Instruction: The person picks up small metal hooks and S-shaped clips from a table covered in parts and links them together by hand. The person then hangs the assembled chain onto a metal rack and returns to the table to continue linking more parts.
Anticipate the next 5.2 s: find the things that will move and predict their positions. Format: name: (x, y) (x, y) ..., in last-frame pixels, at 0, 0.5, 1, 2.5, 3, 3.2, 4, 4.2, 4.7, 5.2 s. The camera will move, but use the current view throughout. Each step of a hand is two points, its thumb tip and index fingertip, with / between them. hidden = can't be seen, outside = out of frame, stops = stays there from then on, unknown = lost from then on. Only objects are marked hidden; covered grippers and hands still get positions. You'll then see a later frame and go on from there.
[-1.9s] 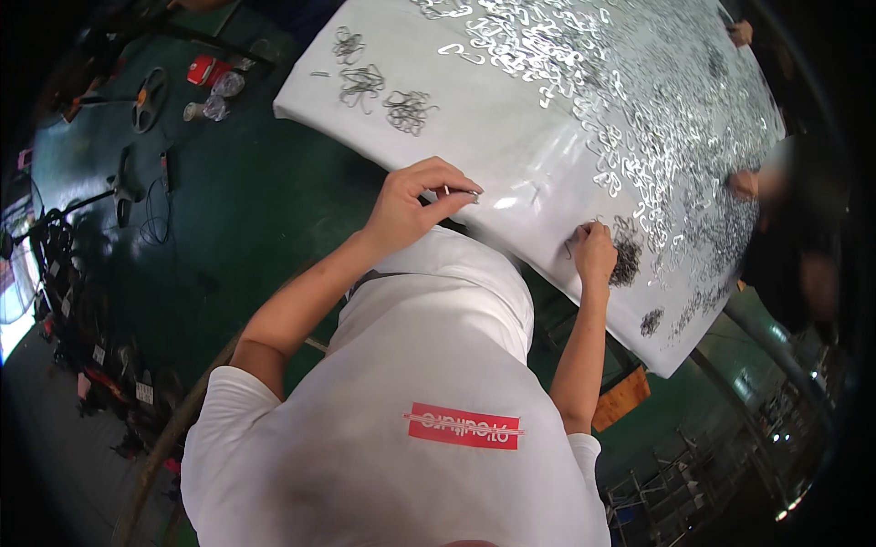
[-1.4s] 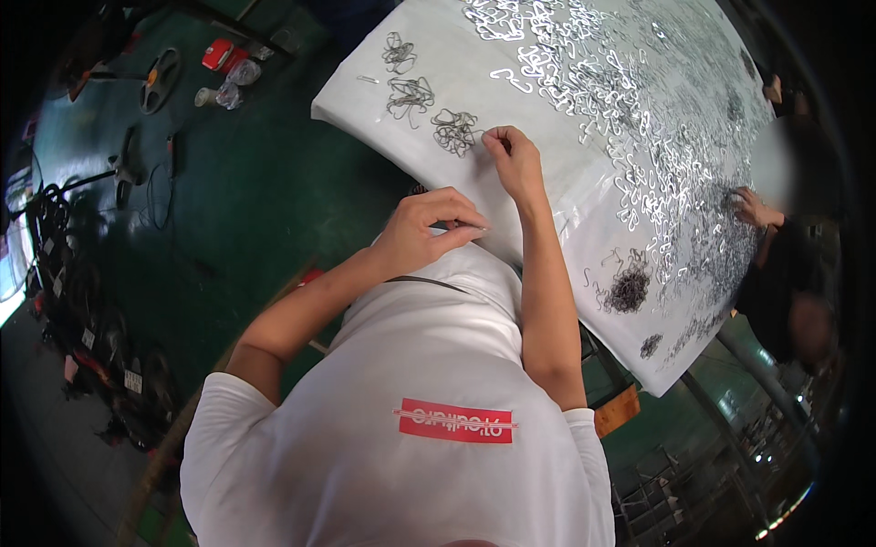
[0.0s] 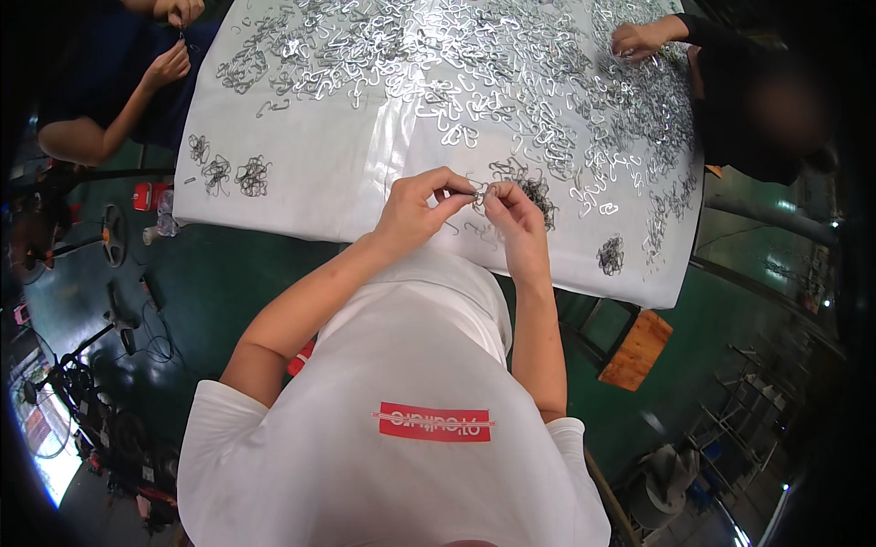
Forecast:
chain of linked metal hooks: (478, 200) (494, 180) (494, 181) (481, 176) (462, 171) (459, 168) (474, 160) (489, 172) (517, 163) (511, 161)
flat silver clip: hidden hidden hidden (427, 133) (469, 155) (470, 152) hidden hidden hidden hidden
dark wire S-hook: hidden hidden hidden hidden hidden hidden (519, 155) (501, 161) (538, 155) (537, 151)
left hand: (469, 201)/(469, 190) (441, 128)/(442, 112) (442, 131)/(440, 109) (430, 141)/(433, 127) (469, 157)/(469, 148) (465, 153)/(467, 145) (467, 155)/(470, 144) (477, 169)/(480, 160) (449, 131)/(451, 121) (451, 143)/(448, 137)
right hand: (486, 198)/(484, 196) (499, 181)/(499, 180) (500, 184)/(500, 182) (488, 172)/(487, 171) (467, 170)/(468, 171) (463, 175)/(466, 173) (514, 159)/(515, 161) (506, 171)/(502, 168) (531, 163)/(533, 157) (527, 161)/(530, 156)

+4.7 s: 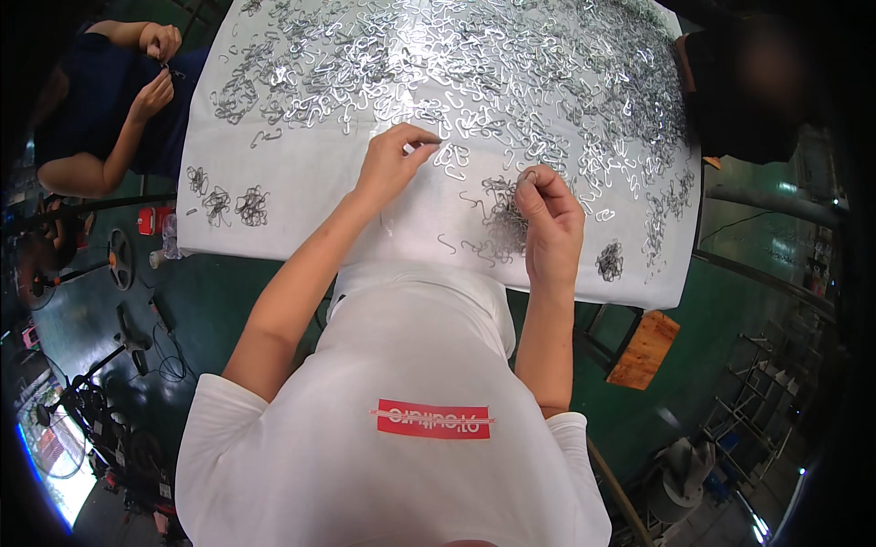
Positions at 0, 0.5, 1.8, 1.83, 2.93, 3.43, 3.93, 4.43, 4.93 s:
chain of linked metal hooks: (504, 186) (498, 185) (464, 171) (463, 170) (483, 177) (492, 164) (489, 171) (488, 175) (470, 178)
dark wire S-hook: hidden hidden (467, 200) (466, 200) (501, 153) (529, 145) (527, 151) (517, 152) hidden
left hand: (439, 152)/(441, 141) (443, 162)/(440, 156) (459, 153)/(467, 129) (457, 152)/(465, 127) (469, 166)/(482, 133) (443, 148)/(439, 138) (429, 144)/(428, 136) (443, 121)/(441, 111) (485, 149)/(489, 137)
right hand: (517, 185)/(520, 179) (514, 183)/(517, 178) (471, 197)/(475, 192) (468, 200)/(474, 196) (501, 160)/(528, 137) (522, 154)/(564, 142) (522, 160)/(564, 148) (513, 164)/(551, 149) (485, 170)/(519, 148)

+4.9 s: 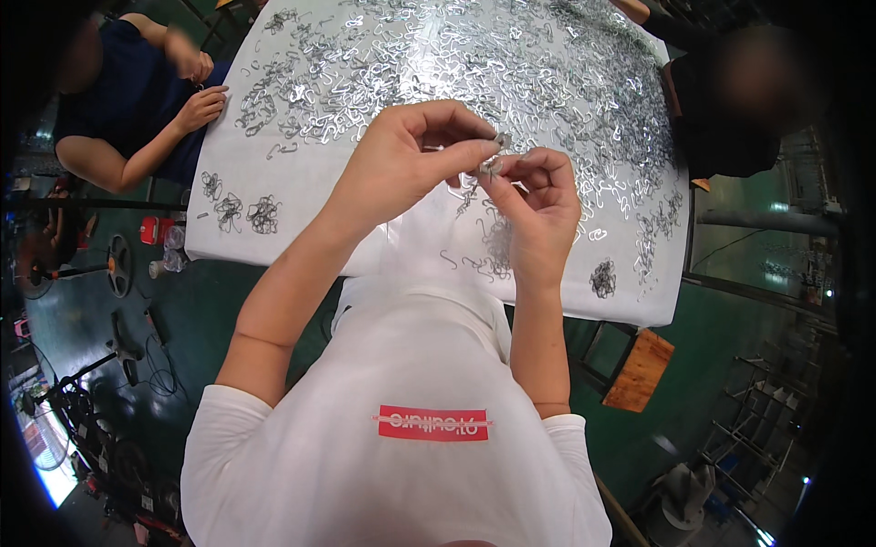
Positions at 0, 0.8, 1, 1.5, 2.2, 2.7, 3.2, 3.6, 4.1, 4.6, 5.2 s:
chain of linked metal hooks: (476, 181) (466, 164) (477, 162) (510, 160) (553, 158) (530, 156) (514, 136) (493, 115) (448, 118) (180, 241) (162, 404)
dark wire S-hook: hidden (482, 210) (519, 174) (539, 136) (594, 139) hidden hidden hidden hidden hidden hidden
flat silver clip: hidden hidden hidden hidden (465, 153) (562, 121) (555, 73) (520, 47) hidden hidden hidden
left hand: (491, 153)/(493, 145) (479, 132)/(480, 122) (481, 145)/(480, 131) (486, 152)/(495, 142) (462, 155)/(464, 147) (555, 117)/(560, 107) (526, 89)/(533, 65) (476, 65)/(479, 44) (421, 54)/(419, 30) (60, 243)/(63, 184) (129, 427)/(136, 408)
right hand: (489, 175)/(518, 157) (486, 211)/(486, 208) (520, 178)/(520, 179) (540, 136)/(537, 138) (591, 141)/(591, 142) (540, 143)/(547, 138) (512, 185)/(512, 179) (496, 203)/(496, 196) (467, 209)/(470, 206) (409, 205)/(408, 199) (435, 185)/(434, 178)

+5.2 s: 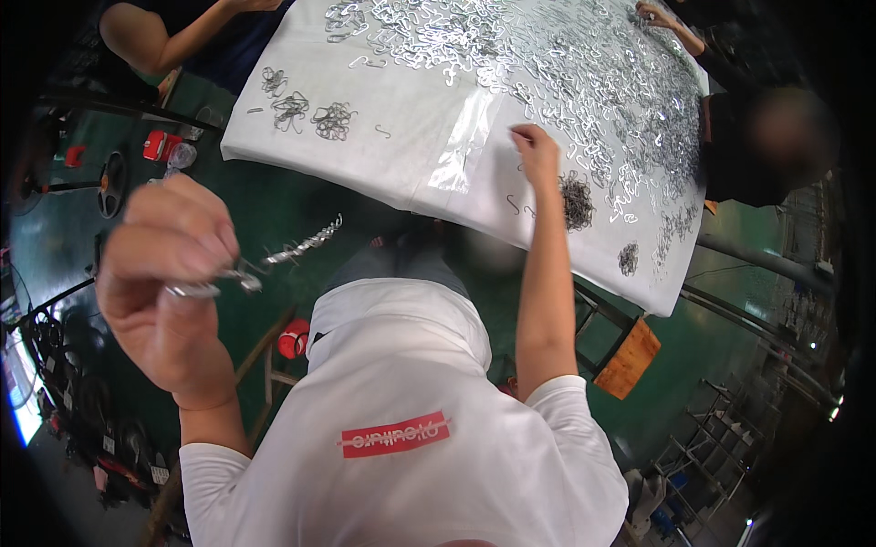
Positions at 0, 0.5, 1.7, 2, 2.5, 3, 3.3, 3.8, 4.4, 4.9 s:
chain of linked metal hooks: (281, 256) (409, 291) (500, 290) (507, 274) (516, 265) (490, 269) (489, 279) (495, 271) (491, 268) (510, 278)
flat silver clip: hidden hidden hidden hidden (529, 138) (506, 207) (491, 275) hidden hidden hidden
left hand: (194, 296)/(207, 267) (402, 323)/(413, 320) (486, 288)/(497, 283) (506, 205)/(513, 199) (531, 135)/(529, 129) (504, 212)/(508, 200) (491, 269)/(497, 261) (484, 272)/(492, 267) (479, 267)/(490, 262) (498, 274)/(511, 253)
right hand: (509, 136)/(507, 131) (528, 160)/(537, 163) (509, 291)/(511, 292) (517, 294)/(521, 295) (511, 284)/(517, 284) (498, 280)/(502, 282) (492, 279)/(495, 281) (511, 261)/(514, 258) (537, 225)/(540, 224) (523, 282)/(538, 274)

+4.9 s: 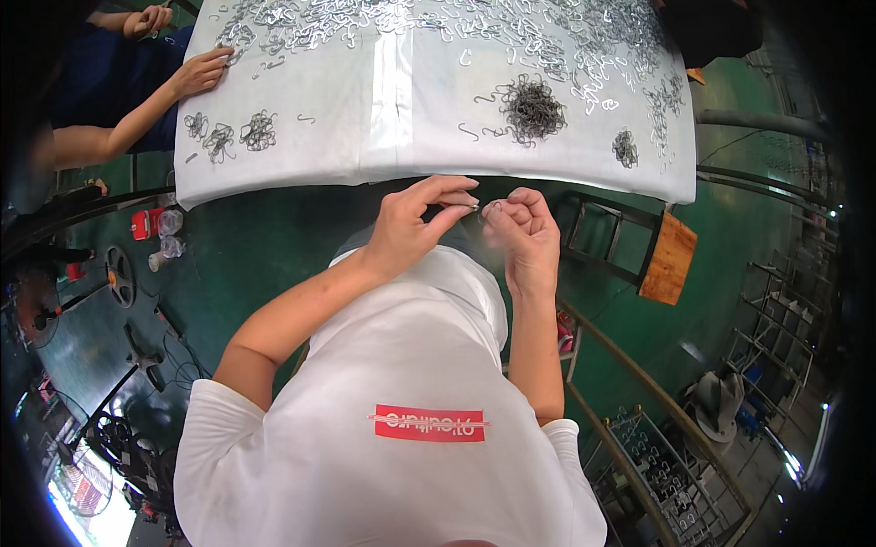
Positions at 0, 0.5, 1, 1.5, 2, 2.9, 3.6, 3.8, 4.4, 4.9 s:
chain of linked metal hooks: (478, 209) (483, 196) (490, 190) (474, 206) (475, 203) (451, 207) (362, 202) (379, 202) (454, 218) (485, 213)
flat silver clip: (465, 57) (465, 57) (460, 62) (483, 195) (482, 200) hidden hidden hidden hidden hidden
dark wire S-hook: hidden hidden hidden hidden hidden hidden hidden hidden (497, 148) (492, 209)
left hand: (463, 209)/(468, 182) (464, 145)/(468, 131) (455, 66)/(450, 58) (473, 189)/(471, 190) (468, 199)/(474, 193) (443, 212)/(447, 202) (417, 238)/(415, 227) (423, 239)/(423, 229) (446, 222)/(451, 214) (471, 211)/(477, 203)
right hand: (494, 209)/(511, 194) (509, 207)/(533, 205) (503, 212)/(525, 207) (483, 205)/(503, 202) (471, 206)/(486, 197) (501, 145)/(506, 143) (325, 106)/(329, 103) (439, 114)/(442, 112) (493, 158)/(495, 158) (492, 214)/(492, 212)

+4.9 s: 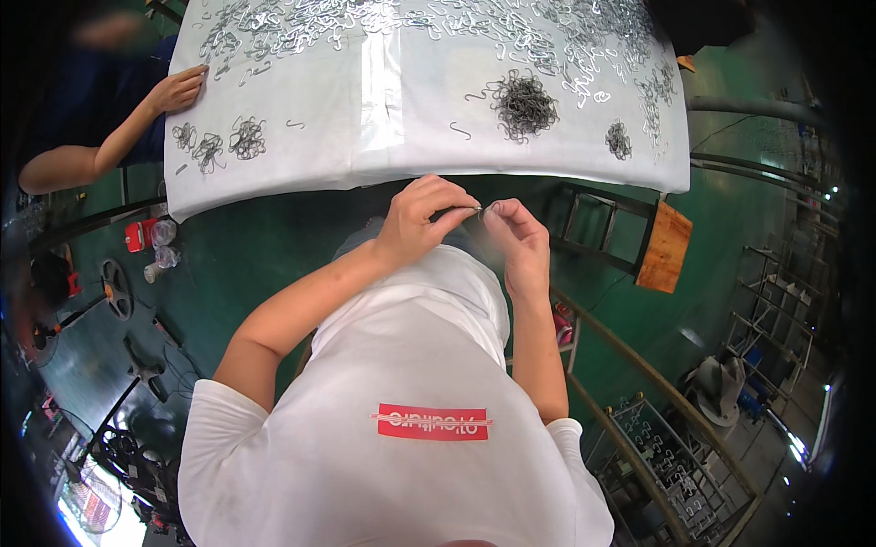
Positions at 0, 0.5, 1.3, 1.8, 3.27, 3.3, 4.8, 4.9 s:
chain of linked metal hooks: (480, 213) (464, 192) (452, 185) (460, 198) (464, 206) (465, 206) (460, 182) (463, 183)
flat silver clip: hidden hidden (412, 31) (455, 184) hidden hidden hidden hidden
dark wire S-hook: (460, 131) (460, 131) (460, 131) (460, 131) (474, 196) (475, 197) hidden hidden
left hand: (466, 211)/(472, 204) (438, 112)/(442, 103) (409, 33)/(406, 32) (449, 178)/(448, 176) (447, 207)/(454, 195) (449, 207)/(454, 196) (455, 170)/(460, 163) (459, 176)/(465, 169)
right hand: (487, 214)/(488, 212) (485, 210)/(491, 210) (460, 198)/(463, 194) (467, 203)/(470, 199) (475, 198)/(494, 181) (475, 199)/(495, 183) (466, 185)/(484, 180) (465, 187)/(483, 182)

